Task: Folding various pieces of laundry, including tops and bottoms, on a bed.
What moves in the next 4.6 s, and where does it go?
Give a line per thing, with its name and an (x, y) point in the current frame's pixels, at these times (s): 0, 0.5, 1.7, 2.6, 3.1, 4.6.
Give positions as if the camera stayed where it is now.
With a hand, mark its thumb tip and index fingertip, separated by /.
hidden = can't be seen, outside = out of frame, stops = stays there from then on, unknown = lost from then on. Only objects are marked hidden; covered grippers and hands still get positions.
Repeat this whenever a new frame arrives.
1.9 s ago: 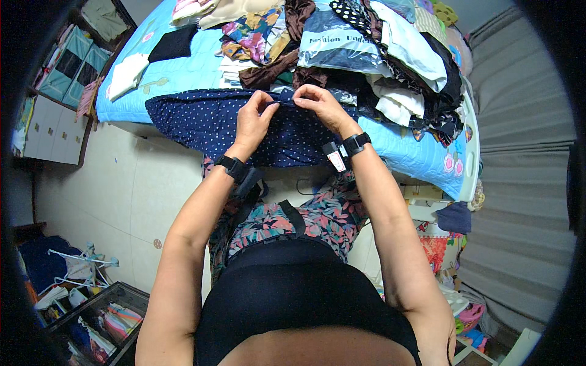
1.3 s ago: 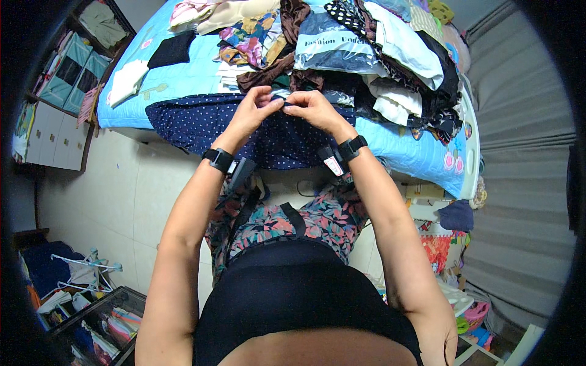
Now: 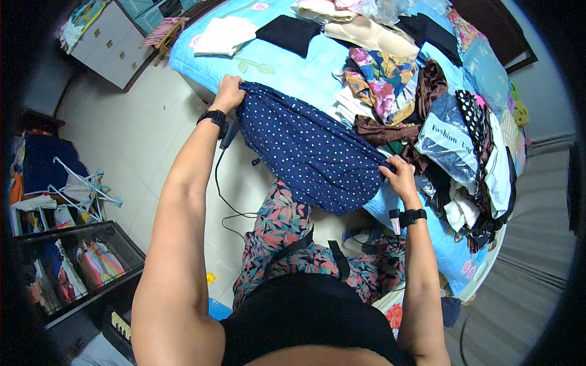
navy polka-dot garment: (309, 149) (328, 157) (377, 190) (339, 151) (340, 155) (272, 95)
left hand: (239, 91)/(241, 82) (233, 96)/(233, 85) (260, 105)/(263, 95) (282, 131)/(277, 127) (280, 133)/(282, 111) (223, 141)/(219, 125)
right hand: (380, 168)/(385, 164) (417, 182)/(426, 164) (470, 222)/(474, 216) (359, 163)/(364, 147) (377, 164)/(385, 158) (237, 130)/(239, 104)

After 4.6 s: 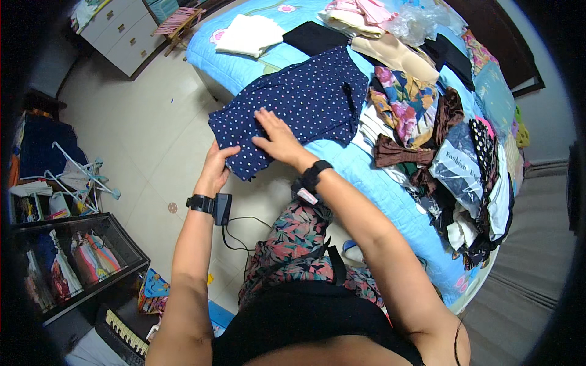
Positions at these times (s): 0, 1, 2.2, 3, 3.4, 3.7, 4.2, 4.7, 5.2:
navy polka-dot garment: (293, 105) (275, 123) (305, 110) (311, 110) (305, 112) (306, 110) (291, 124) stops
left hand: (239, 149)/(234, 131) (224, 177)/(213, 147) (267, 100)/(253, 76) (272, 108)/(291, 100) (269, 104)/(268, 92) (255, 120)/(256, 116) (229, 133)/(230, 129) (236, 131)/(228, 116) (229, 161)/(245, 140)
right hand: (254, 138)/(258, 111) (323, 118)/(339, 105) (299, 138)/(303, 140) (295, 151)/(298, 147) (310, 143)/(310, 139) (300, 143)/(301, 140) (292, 158)/(300, 154) (300, 152)/(314, 155) (281, 185)/(299, 145)

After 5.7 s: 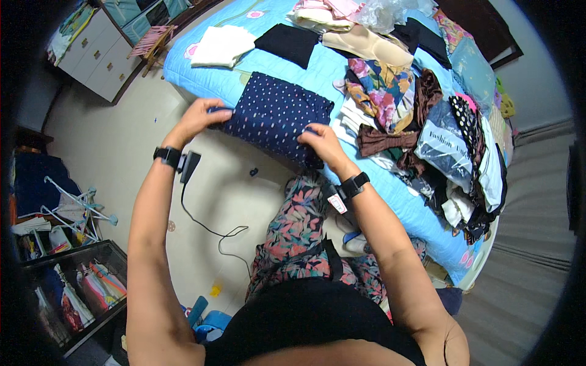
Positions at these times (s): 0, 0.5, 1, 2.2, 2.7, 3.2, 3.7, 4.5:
navy polka-dot garment: (275, 116) (282, 107) (281, 109) (284, 111) (281, 103) (281, 103) (287, 102) (304, 80)
left hand: (228, 117)/(228, 115) (257, 80)/(247, 82) (242, 79)/(238, 85) (253, 65)/(245, 72) (281, 97)/(282, 85) (254, 90)/(239, 85) (270, 90)/(264, 94) (276, 110)/(287, 101)
right hand: (299, 137)/(298, 137) (309, 105)/(314, 107) (322, 106)/(324, 118) (323, 97)/(332, 101) (295, 107)/(298, 91) (284, 132)/(303, 99) (298, 145)/(313, 111) (302, 147)/(315, 121)

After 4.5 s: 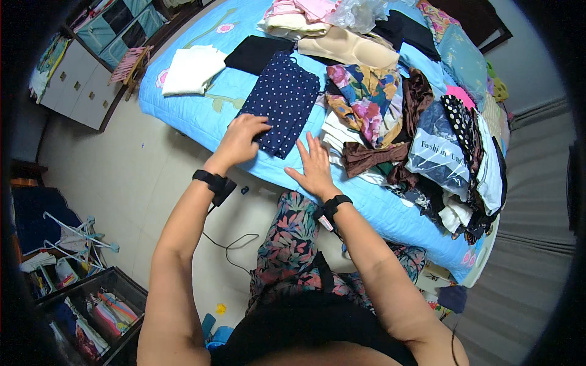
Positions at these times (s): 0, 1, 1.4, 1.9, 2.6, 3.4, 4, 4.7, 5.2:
navy polka-dot garment: (279, 103) (238, 104) (242, 113) (249, 117) stops
multicolored floral top: (364, 101) (364, 101) (364, 101) (370, 103) (311, 141) (228, 192) (239, 173) (257, 161) (267, 158)
crumpled black garment: hidden hidden hidden hidden (383, 126) (286, 173) (352, 109) (394, 95) (370, 91)
brown satin garment: (379, 156) (379, 156) (379, 156) (379, 156) (379, 156) (379, 156) (376, 168) (373, 170) (369, 173)
left hand: (255, 135)/(266, 124) (251, 116)/(238, 108) (256, 131)/(230, 126) (334, 133)/(328, 127) (217, 134)/(223, 121) (138, 190)/(143, 181) (148, 195)/(153, 186) (135, 189)/(139, 181) (148, 185)/(154, 178)
right hand: (287, 169)/(299, 140) (282, 171)/(294, 139) (284, 170)/(296, 139) (322, 178)/(328, 157) (363, 190)/(363, 175) (292, 199)/(300, 155) (376, 115)/(380, 105) (437, 90)/(444, 95) (382, 109)/(391, 92)

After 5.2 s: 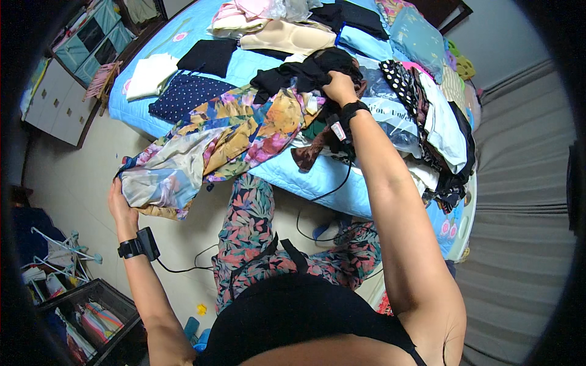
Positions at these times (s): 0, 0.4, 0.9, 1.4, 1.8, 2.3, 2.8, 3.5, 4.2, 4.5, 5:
multicolored floral top: (215, 142) (218, 124) (201, 141) (183, 149) (90, 134) (133, 200) (158, 199) (165, 184) (167, 183) (163, 181) (172, 192)
crumpled black garment: (311, 71) (351, 63) (337, 65) (331, 69) stops
brown satin garment: (316, 146) (320, 134) (334, 118) stops
left hand: (116, 177)/(122, 171) (106, 187)/(111, 181) (116, 152)/(125, 143) (128, 155)/(138, 127) unknown
right hand: (322, 85)/(331, 68) (374, 50)/(380, 52) (307, 80)/(326, 58) (202, 113)/(182, 97) (121, 141)/(95, 115) (146, 120)/(139, 106) (179, 128)/(181, 120) (194, 107)/(196, 95) (174, 123)/(178, 113) (164, 128)/(170, 111) (181, 156)/(180, 139)

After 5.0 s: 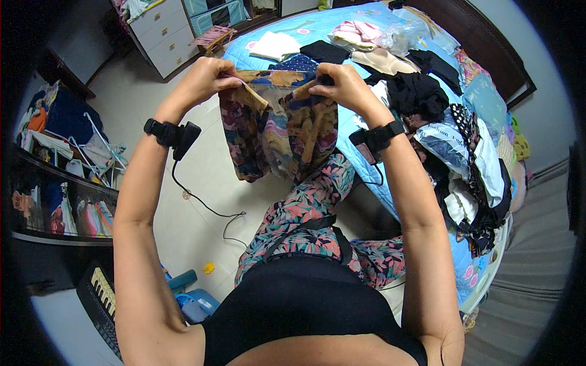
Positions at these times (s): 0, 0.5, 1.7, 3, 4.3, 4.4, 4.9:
multicolored floral top: (278, 121) (275, 124) (311, 120) (343, 152) (315, 83) (316, 73) (335, 82)
left hand: (238, 81)/(230, 78) (275, 58)/(261, 58) (293, 129)/(291, 115) (290, 191)/(291, 187) (216, 60)/(224, 53) (204, 44)/(210, 37) (229, 37)/(230, 27)
right hand: (313, 89)/(319, 78) (290, 56)/(295, 51) (328, 72)/(322, 65) (408, 125)/(396, 113) (428, 77)/(425, 67) (428, 69)/(425, 63) (454, 73)/(449, 63)

